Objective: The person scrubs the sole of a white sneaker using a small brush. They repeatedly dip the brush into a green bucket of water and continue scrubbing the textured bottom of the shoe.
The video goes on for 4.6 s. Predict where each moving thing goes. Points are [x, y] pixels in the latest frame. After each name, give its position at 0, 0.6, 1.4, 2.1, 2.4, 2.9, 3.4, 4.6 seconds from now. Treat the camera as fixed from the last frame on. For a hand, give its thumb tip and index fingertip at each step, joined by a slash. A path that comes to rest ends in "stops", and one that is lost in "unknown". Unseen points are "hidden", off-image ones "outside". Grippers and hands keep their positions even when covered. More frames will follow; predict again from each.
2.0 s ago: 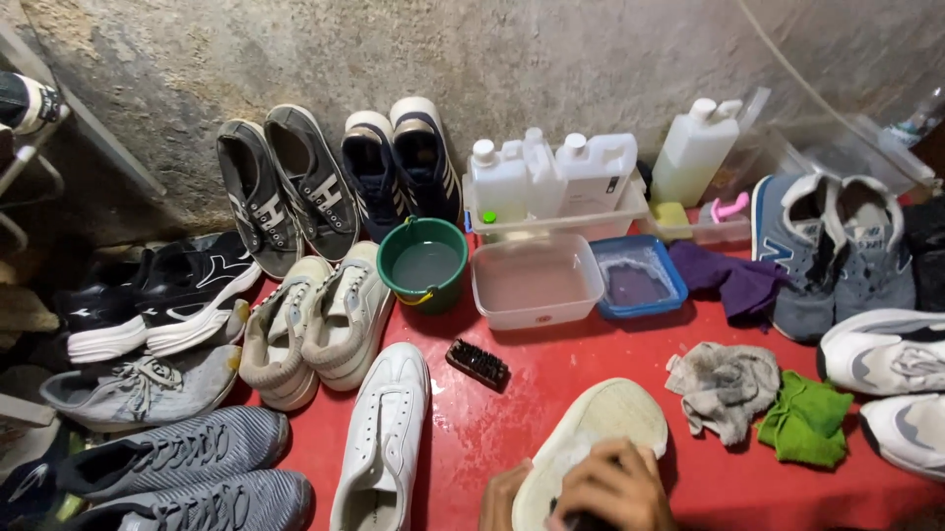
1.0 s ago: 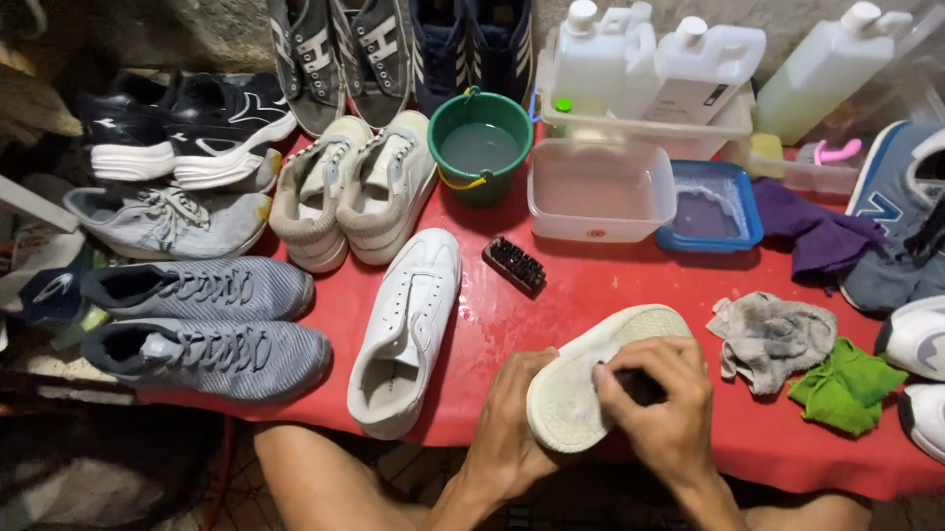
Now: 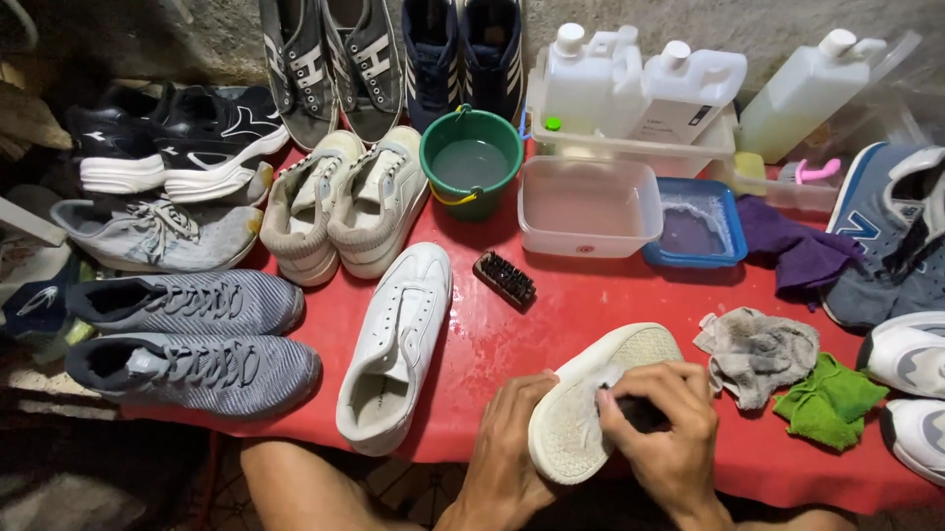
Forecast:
small black scrubbing brush: [638, 410] [624, 421] [613, 422] [620, 399] [599, 435] [612, 426] [617, 418] [588, 459]
left hand: [581, 472]/[560, 388] [569, 457]/[564, 390] [579, 455]/[562, 395] [563, 454]/[560, 389] [566, 449]/[558, 390] [564, 448]/[556, 389] [566, 446]/[552, 386] [560, 438]/[559, 396]
right hand: [592, 409]/[603, 413] [588, 400]/[599, 406] [584, 398]/[595, 400] [577, 396]/[588, 404] [564, 416]/[578, 419] [569, 416]/[584, 418] [569, 416]/[585, 420] [553, 424]/[567, 443]

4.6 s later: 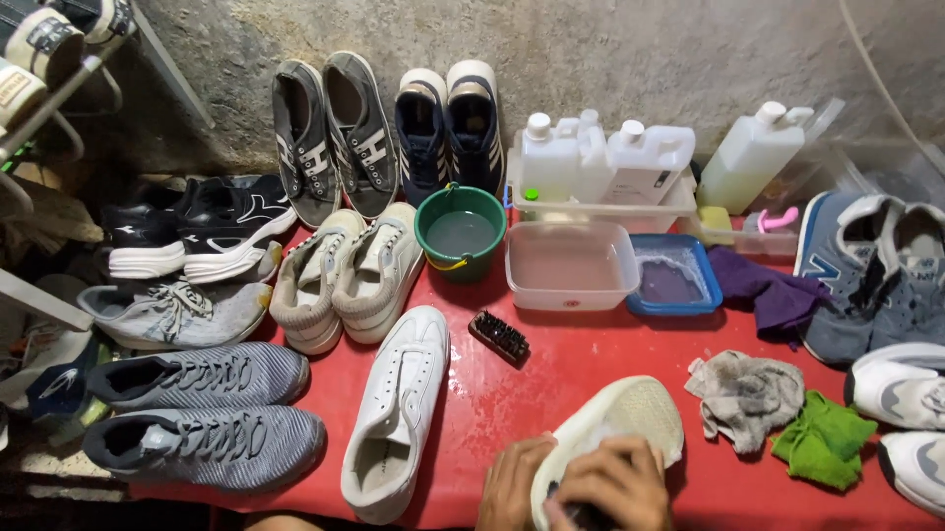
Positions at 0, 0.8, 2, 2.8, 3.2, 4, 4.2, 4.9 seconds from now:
small black scrubbing brush: [585, 512] [588, 498] [614, 479] [616, 467] [601, 481] [603, 481] [602, 483] [619, 478]
left hand: [558, 492]/[556, 450] [550, 477]/[552, 449] [569, 485]/[546, 442] [563, 462]/[557, 449] [558, 463]/[558, 450] [558, 468]/[559, 451] [566, 470]/[560, 452] [581, 465]/[559, 451]
right hand: [549, 478]/[563, 496] [550, 475]/[565, 483] [573, 465]/[588, 474] [575, 449]/[583, 456] [560, 457]/[571, 464] [560, 459]/[571, 468] [565, 460]/[575, 462] [572, 467]/[585, 483]

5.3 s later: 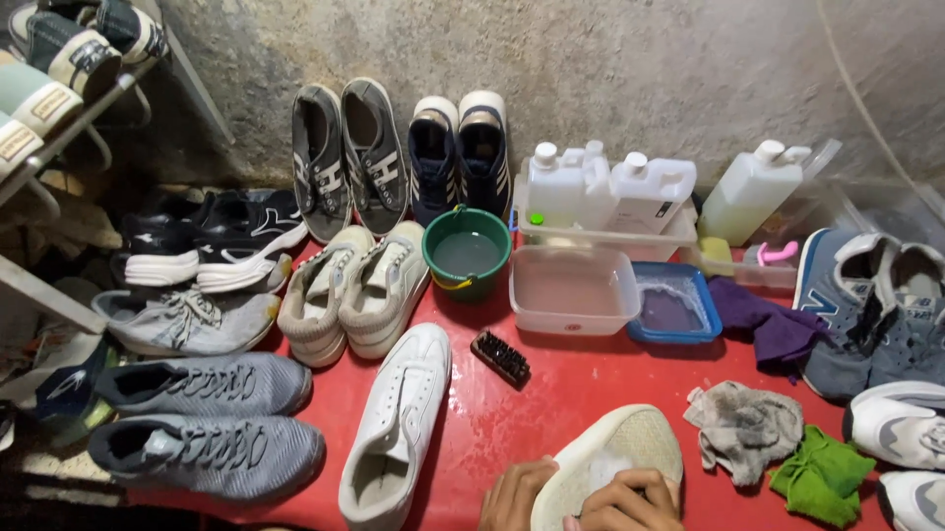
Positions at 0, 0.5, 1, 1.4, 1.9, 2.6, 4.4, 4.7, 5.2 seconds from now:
small black scrubbing brush: hidden hidden hidden [616, 507] [596, 510] [613, 474] [625, 507] [622, 486] [619, 480]
left hand: [584, 500]/[560, 476] [579, 498]/[556, 471] [574, 493]/[561, 473] [576, 485]/[563, 477] [563, 488]/[562, 475] [568, 491]/[559, 471] [589, 480]/[553, 470] [570, 490]/[554, 470] [576, 465]/[561, 471]
right hand: [576, 507]/[584, 530] [591, 515]/[588, 499] [586, 476]/[591, 512] [591, 460]/[597, 478] [571, 474]/[587, 511] [576, 446]/[591, 474] [588, 487]/[595, 510] [590, 466]/[593, 494] [584, 449]/[598, 490]

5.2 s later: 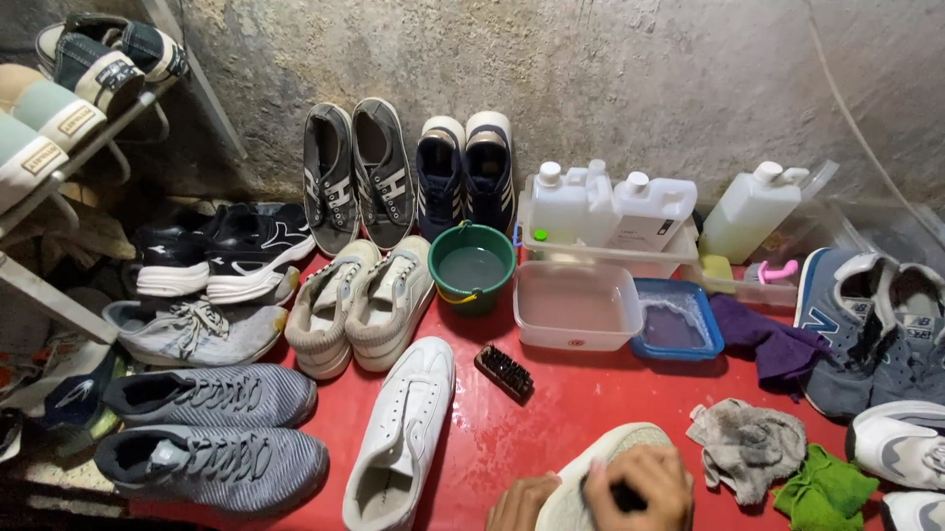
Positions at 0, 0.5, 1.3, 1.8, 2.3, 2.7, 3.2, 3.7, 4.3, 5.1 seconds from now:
small black scrubbing brush: [623, 494] [604, 506] [591, 516] [592, 526] [606, 484] [589, 502] [601, 491] [613, 482] [612, 497] [609, 490]
left hand: [580, 479]/[565, 485] [562, 490]/[565, 492] [564, 503]/[563, 486] [565, 499]/[562, 487] [562, 510]/[557, 473] [569, 524]/[557, 470] [553, 494]/[555, 489] [564, 490]/[560, 487] stops
right hand: [588, 463]/[602, 504] [570, 470]/[587, 506] [559, 487]/[586, 521] [557, 504]/[585, 524] [568, 463]/[588, 488] [601, 497]/[594, 510] [567, 461]/[579, 490] [575, 462]/[584, 490] [582, 458]/[592, 492] [573, 454]/[585, 490]

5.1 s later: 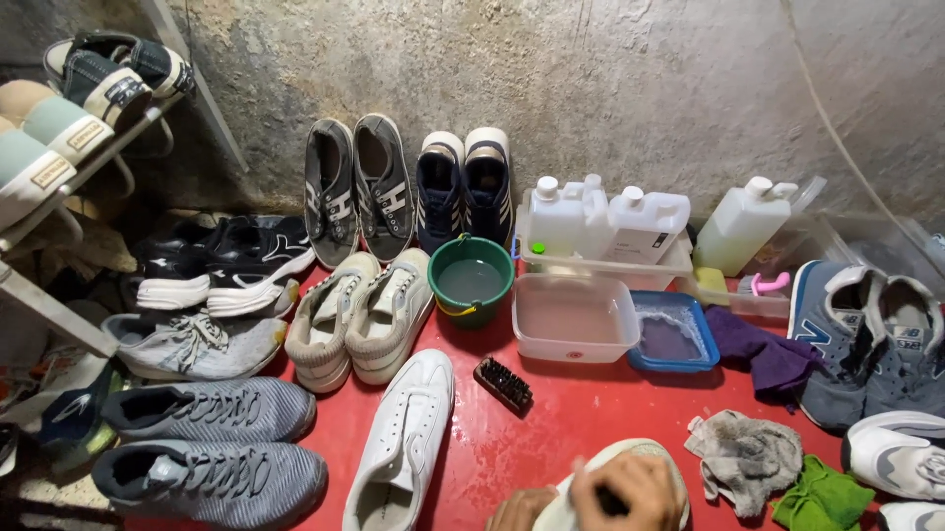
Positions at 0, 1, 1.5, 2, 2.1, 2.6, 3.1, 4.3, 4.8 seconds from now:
small black scrubbing brush: [608, 499] [617, 526] [617, 523] [618, 519] [618, 518] [628, 492] [618, 488] hidden outside
left hand: [558, 496]/[561, 501] [577, 502]/[558, 497] [567, 503]/[558, 499] [573, 506]/[567, 501] [583, 505]/[567, 509] [564, 500]/[564, 503] [564, 497]/[563, 497] [589, 502]/[558, 501] [587, 495]/[562, 503]
right hand: [572, 463]/[584, 499] [578, 507]/[601, 517] unknown

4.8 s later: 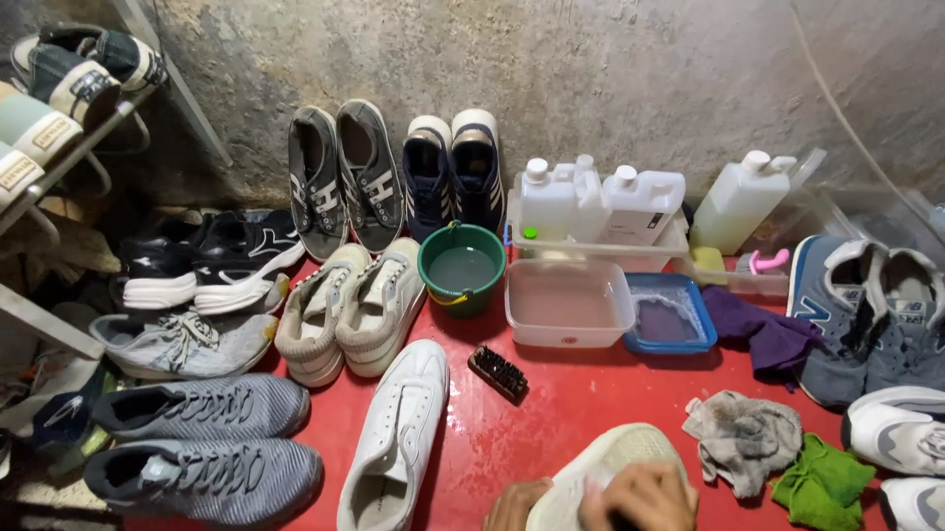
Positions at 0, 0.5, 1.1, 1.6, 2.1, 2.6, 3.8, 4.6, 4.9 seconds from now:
small black scrubbing brush: [620, 521] [629, 498] [629, 514] [628, 527] [615, 530] [610, 524] [613, 487] [617, 479] [617, 480]
left hand: [585, 484]/[560, 492] [555, 493]/[552, 490] [527, 519]/[533, 483] outside/[537, 486] [560, 512]/[557, 494] [557, 529]/[550, 494] outside/[555, 494] outside/[551, 493] [558, 524]/[555, 492]

